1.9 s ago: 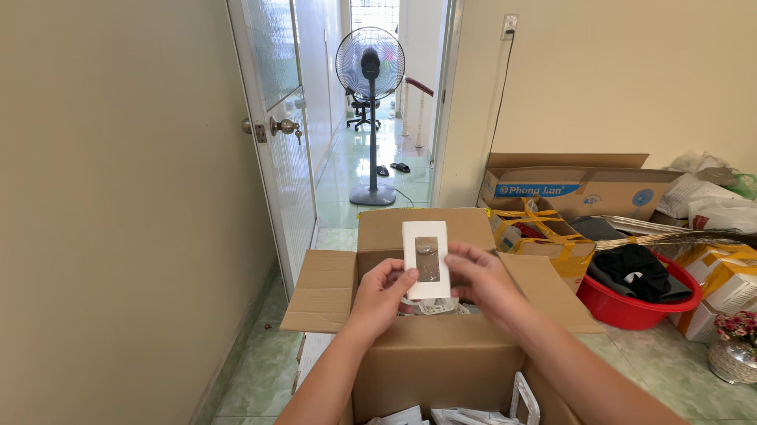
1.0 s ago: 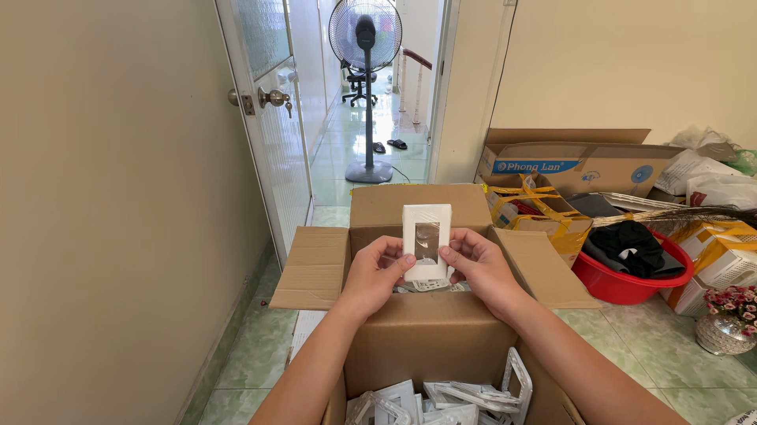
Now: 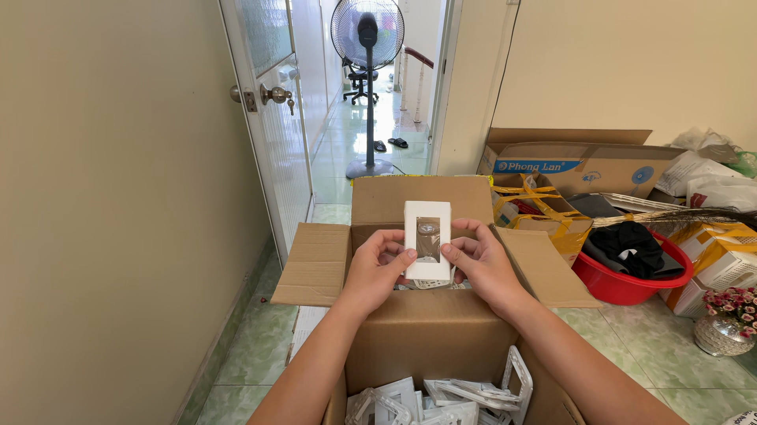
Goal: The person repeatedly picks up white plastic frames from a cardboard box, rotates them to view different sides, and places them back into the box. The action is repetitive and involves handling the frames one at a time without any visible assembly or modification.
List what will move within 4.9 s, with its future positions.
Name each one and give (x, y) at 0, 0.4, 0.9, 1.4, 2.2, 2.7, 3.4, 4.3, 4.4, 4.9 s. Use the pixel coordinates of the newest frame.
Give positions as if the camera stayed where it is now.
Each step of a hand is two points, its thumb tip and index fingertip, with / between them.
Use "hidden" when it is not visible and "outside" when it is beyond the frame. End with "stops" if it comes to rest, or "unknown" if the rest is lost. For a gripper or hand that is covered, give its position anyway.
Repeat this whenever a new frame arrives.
left hand: (415, 251)/(406, 237) (408, 242)/(406, 242) (411, 246)/(406, 235) (435, 265)/(425, 248) (409, 247)/(405, 239) (409, 248)/(408, 242) (397, 230)/(407, 242) (411, 249)/(411, 238) (411, 249)/(410, 237) (408, 244)/(405, 236)
right hand: (443, 247)/(452, 227) (447, 239)/(438, 240) (443, 248)/(446, 238) (441, 254)/(442, 249) (440, 252)/(455, 242) (436, 253)/(436, 239) (453, 242)/(437, 233) (442, 250)/(445, 241) stops

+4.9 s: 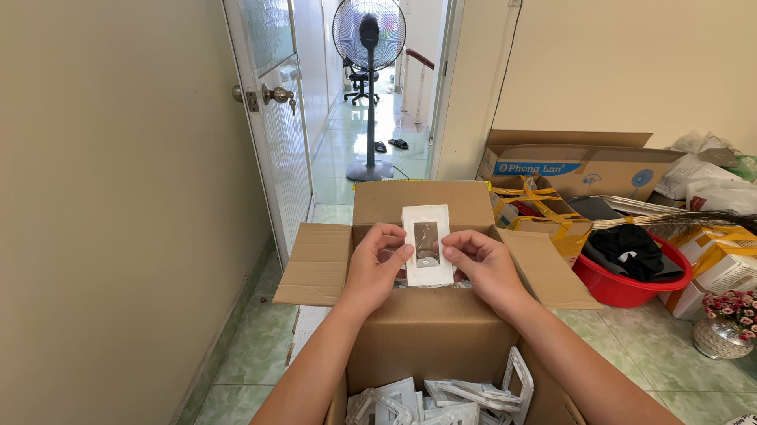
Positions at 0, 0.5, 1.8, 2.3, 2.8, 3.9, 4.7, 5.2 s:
white perforated plastic mounting frame: (393, 411) (393, 411) (393, 411) (393, 411) (393, 411) (393, 411) (380, 412) (390, 395)
left hand: (409, 244)/(405, 236) (401, 233)/(410, 244) (433, 263)/(422, 237) (415, 250)/(409, 232) (420, 258)/(419, 246) (375, 231)/(372, 233) (379, 240)/(377, 237) (383, 242)/(383, 241)
right hand: (444, 249)/(443, 242) (451, 235)/(436, 242) (445, 254)/(458, 250) (447, 248)/(461, 246) (430, 272)/(446, 257) (409, 311)/(404, 316) (420, 406)/(406, 395) (397, 390)/(385, 391)

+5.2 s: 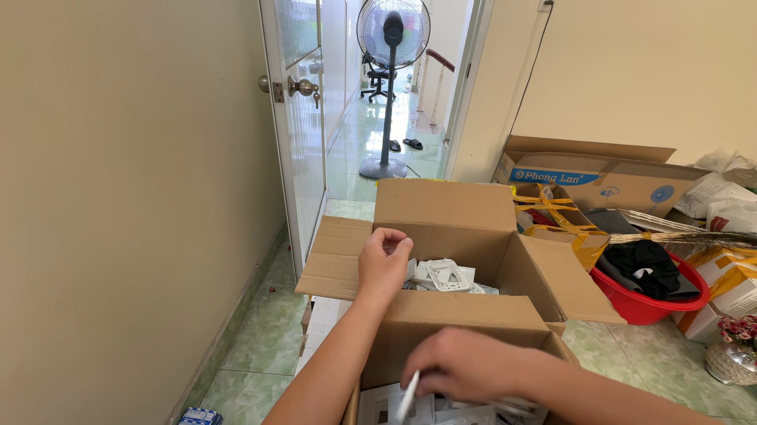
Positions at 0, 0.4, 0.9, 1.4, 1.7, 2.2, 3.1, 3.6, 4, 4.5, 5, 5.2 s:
white perforated plastic mounting frame: (408, 397) (454, 258) (452, 248) (455, 249) (458, 249) (454, 251) (452, 252) (458, 259) (453, 249) stops
left hand: (406, 242)/(406, 242) (429, 239)/(446, 255) (440, 249)/(438, 246) (440, 258)/(441, 247) (441, 259)/(442, 247) (441, 253)/(432, 236) (441, 255)/(431, 238) (463, 274)/(450, 248) (444, 253)/(433, 235) (442, 254)/(437, 239) (441, 252)/(436, 245) (439, 248)/(434, 248)
right hand: (417, 393)/(403, 392) (468, 242)/(461, 241) (464, 252)/(461, 246) (462, 254)/(464, 251) (464, 256)/(464, 246) (469, 250)/(472, 236) (465, 259)/(476, 249) (462, 264)/(470, 258) (468, 257)/(483, 251) (464, 262)/(482, 257) (465, 255)/(465, 248) (468, 252)/(465, 251)

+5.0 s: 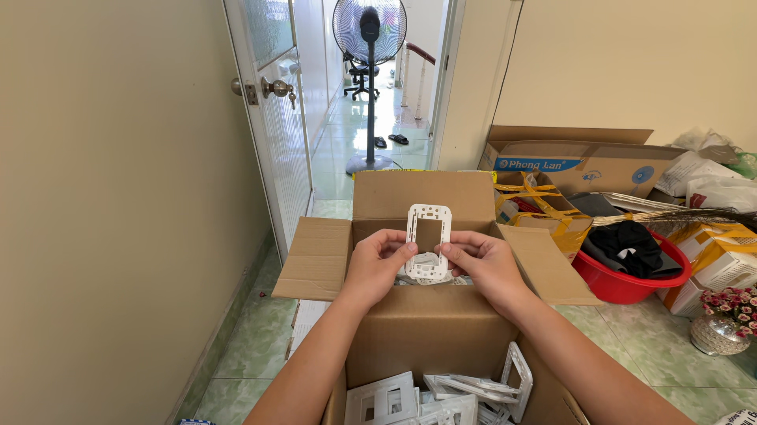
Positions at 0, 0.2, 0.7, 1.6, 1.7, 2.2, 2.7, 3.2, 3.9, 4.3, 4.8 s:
left hand: (416, 245)/(412, 238) (414, 241)/(410, 241) (418, 246)/(412, 231) (418, 253)/(417, 239) (418, 255)/(418, 240) (419, 248)/(410, 227) (409, 231)/(414, 238) (414, 238)/(405, 225) (439, 265)/(431, 237) (437, 263)/(429, 237) (416, 246)/(414, 229)
right hand: (440, 246)/(441, 239) (443, 243)/(441, 242) (444, 248)/(442, 233) (439, 251)/(442, 239) (440, 251)/(443, 240) (443, 246)/(449, 237) (451, 237)/(440, 238) (444, 246)/(442, 231) (444, 251)/(454, 246) (447, 250)/(459, 246) (446, 245)/(464, 242)

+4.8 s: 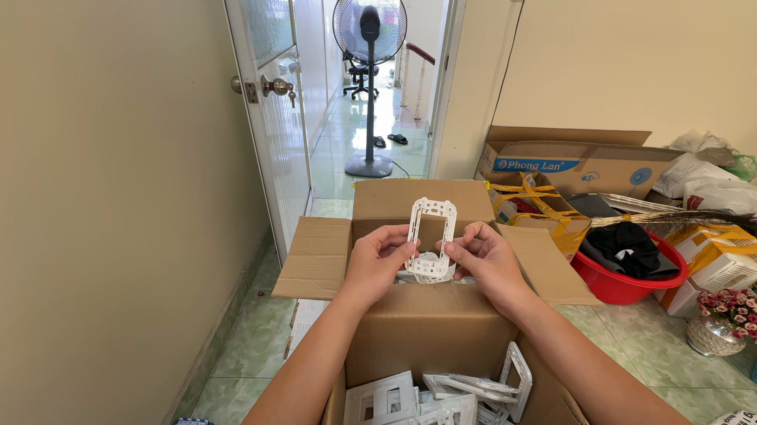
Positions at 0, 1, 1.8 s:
white perforated plastic mounting frame: (431, 237) (410, 283) hidden
left hand: (416, 246)/(413, 228) (377, 226)/(370, 230) (381, 233)/(377, 233)
right hand: (445, 244)/(463, 242) (412, 270)/(405, 274) (435, 383)/(405, 396)

